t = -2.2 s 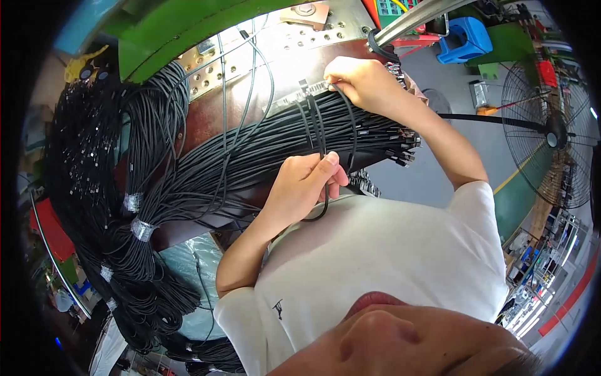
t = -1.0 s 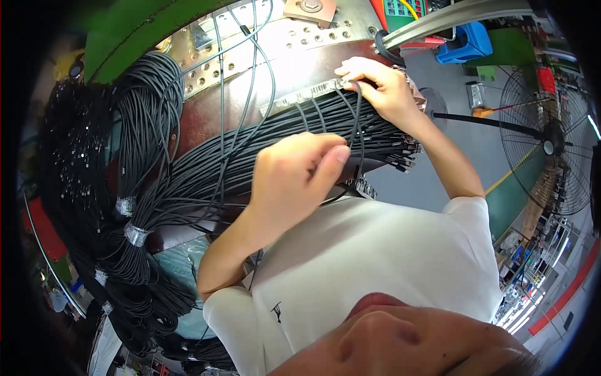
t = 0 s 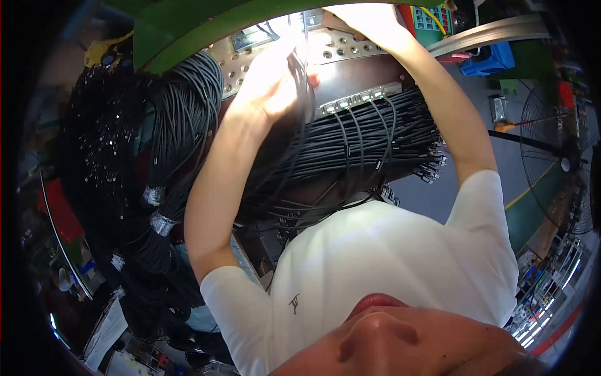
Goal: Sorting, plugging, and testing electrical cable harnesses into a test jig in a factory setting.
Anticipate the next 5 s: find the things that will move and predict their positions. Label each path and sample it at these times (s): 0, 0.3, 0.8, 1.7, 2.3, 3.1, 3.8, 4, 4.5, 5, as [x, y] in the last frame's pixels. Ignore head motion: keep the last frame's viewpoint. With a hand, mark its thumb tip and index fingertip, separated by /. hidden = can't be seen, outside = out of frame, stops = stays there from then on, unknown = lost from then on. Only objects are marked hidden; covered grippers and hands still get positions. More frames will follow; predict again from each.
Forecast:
slotted metal jig bar: hidden [274, 70] [287, 71] [285, 69] [285, 69] [285, 69] [285, 69] [285, 69] [276, 76] [293, 65]
bunch of four black cables: [300, 85] [204, 193] hidden hidden hidden hidden hidden hidden hidden hidden
bunch of four black cables: [364, 146] [364, 146] [364, 146] [292, 98] [299, 89] [301, 96] [301, 96] [301, 96] [301, 96] hidden
left hand: [293, 29]/[316, 41] [184, 114]/[186, 149] [128, 145]/[140, 144] [259, 33]/[256, 28] [253, 33]/[242, 21] unknown
right hand: [320, 8]/outside [319, 55]/[311, 42] [343, 84]/[338, 65] [291, 22]/[288, 18] [332, 17]/[325, 11] [417, 174]/[416, 159] [417, 157]/[416, 146] [422, 152]/[420, 142] [313, 85]/[313, 55] [325, 53]/[318, 46]

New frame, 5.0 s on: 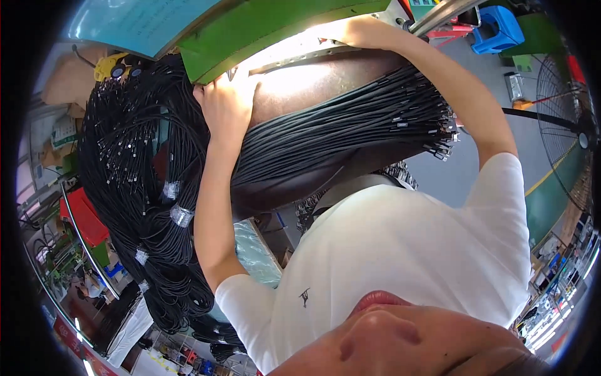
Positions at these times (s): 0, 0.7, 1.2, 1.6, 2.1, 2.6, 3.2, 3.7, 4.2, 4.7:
slotted metal jig bar: [296, 55] [319, 72] [317, 77] [329, 90] [337, 86] [337, 86] [338, 87] [329, 92] [335, 89] [335, 91]
bunch of four black cables: hidden hidden hidden [394, 128] [330, 112] [319, 125] [321, 131] [324, 129] [338, 131] [345, 128]
left hand: [254, 79]/[246, 62] [273, 137]/[268, 126] [353, 135]/[329, 134] [396, 140]/[401, 153] [341, 132]/[351, 126] [326, 131]/[338, 129] [319, 139]/[339, 148] [328, 137]/[346, 149] [341, 141]/[355, 160] [350, 137]/[359, 158]
right hand: [325, 40]/[318, 35] [392, 64]/[389, 44] [342, 56]/[331, 47] [362, 67]/[354, 63] [332, 117]/[322, 113] [332, 117]/[331, 109] [330, 99]/[324, 93] [331, 96]/[326, 89] [345, 93]/[335, 86] [347, 85]/[334, 76]

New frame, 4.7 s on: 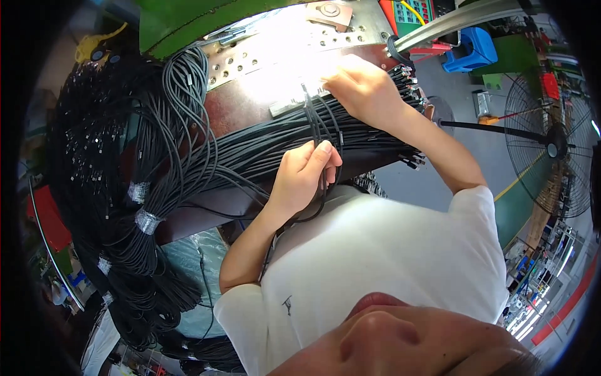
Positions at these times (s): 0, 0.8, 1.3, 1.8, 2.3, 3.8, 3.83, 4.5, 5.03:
bunch of four black cables: [221, 38] [221, 38] [221, 38] [221, 38] [292, 50] hidden hidden hidden hidden
bunch of four black cables: [321, 133] [334, 133] [339, 120] [341, 135] [340, 135] [282, 76] [278, 69] [283, 72] [288, 77]
left hand: [328, 142]/[335, 164] [307, 89]/[335, 92] [342, 121]/[344, 141] [266, 70]/[256, 51] [287, 11]/[305, 14] [259, 18]/[272, 27] [254, 7]/[267, 16] [239, 22]/[248, 7] [244, 51]/[226, 22]
right hand: [328, 90]/[317, 80] [341, 88]/[335, 80] [352, 80]/[345, 74] [355, 85]/[353, 76] outside [288, 17]/[281, 19] [285, 16]/[278, 18] [286, 6]/[287, 11] [322, 9]/[322, 11]

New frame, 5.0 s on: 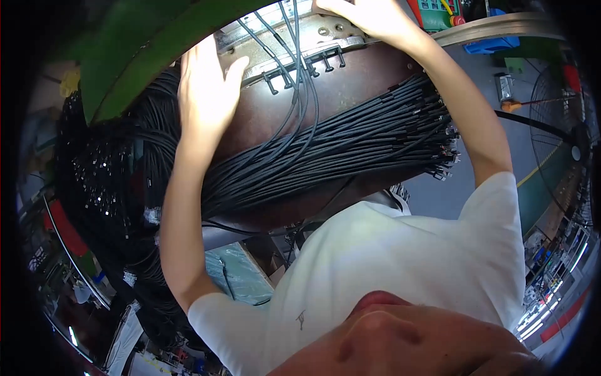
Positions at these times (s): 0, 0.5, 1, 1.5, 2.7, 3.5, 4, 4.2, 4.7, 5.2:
large tied black cable bundle: [282, 169] [282, 169] [282, 169] [282, 169] [282, 169] [247, 163] [251, 174] [256, 172] [267, 181] [268, 161]
large tied black cable bundle: [158, 132] [158, 132] [158, 132] [158, 132] [60, 316] [98, 201] stops
left hand: [260, 53]/[235, 20] [271, 221]/[269, 214] [276, 195]/[272, 187] [161, 199]/[130, 181] unknown
right hand: [350, 1]/[349, 2] [421, 166]/[419, 154] [423, 145]/[423, 133] [485, 104]/[482, 92] [82, 246]/[76, 230] [257, 227]/[211, 227] [364, 190]/[360, 164] [371, 192]/[375, 181] [461, 163]/[478, 146] [388, 134]/[378, 75]

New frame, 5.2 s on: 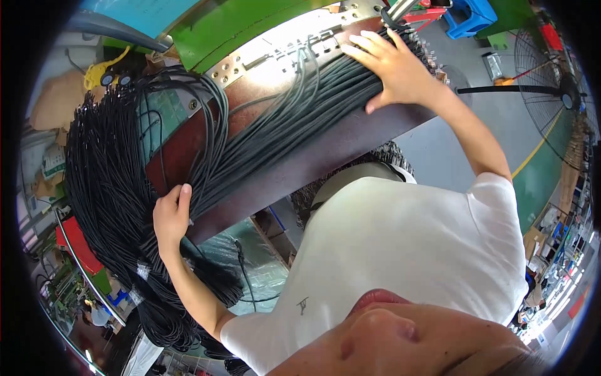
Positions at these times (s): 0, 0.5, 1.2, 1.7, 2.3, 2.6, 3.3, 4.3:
slotted metal jig bar: [293, 50] [293, 50] [293, 50] [293, 50] [293, 50] [284, 50] [342, 69] [343, 69]
large tied black cable bundle: [268, 141] [280, 133] [349, 98] [282, 126] stops
bunch of four black cables: hidden hidden hidden hidden [336, 81] [331, 99] [308, 116] [327, 116]
left hand: [185, 186]/[183, 199] [188, 180]/[182, 184] [332, 100]/[326, 91] [411, 74]/[406, 88] [346, 105]/[358, 111] [334, 110]/[350, 111] [308, 122]/[324, 120] [329, 125]/[347, 127]
right hand: [371, 102]/[347, 49] [386, 118]/[372, 77] [438, 47]/[439, 37] [418, 109]/[419, 94] [328, 103]/[316, 112] [311, 45]/[305, 29] [334, 80]/[330, 71] [331, 90]/[327, 81]

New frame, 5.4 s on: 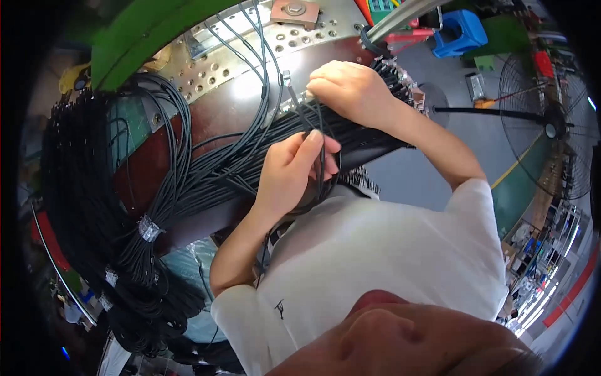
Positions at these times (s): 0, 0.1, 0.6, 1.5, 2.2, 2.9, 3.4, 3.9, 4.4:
slotted metal jig bar: [305, 101] [310, 94] [302, 99] [304, 95] [298, 98] [298, 98] [290, 108] [295, 102] [301, 99]
slotted metal jig bar: hidden hidden hidden hidden hidden [204, 87] [243, 75] stops
bunch of four black cables: [266, 70] [266, 70] [266, 70] [266, 70] [268, 62] [114, 168] hidden hidden hidden
bunch of four black cables: [317, 127] [322, 126] [326, 121] [341, 138] [342, 139] [342, 139] [342, 144] [339, 139] [340, 139]
left hand: [318, 134]/[334, 149] [302, 125]/[320, 136] [356, 142]/[355, 171] [287, 115]/[295, 108] [242, 18]/[262, 21] [48, 194]/[60, 203] [145, 62]/[145, 74] [38, 258]/[39, 252] [143, 134]/[162, 133]
right hand: [323, 98]/[317, 94] [333, 85]/[334, 80] [325, 93]/[315, 86] [342, 90]/[342, 80] [281, 14]/[283, 8] [232, 68]/[234, 63] [308, 85]/[302, 77] [324, 95]/[315, 85] [325, 95]/[314, 83]

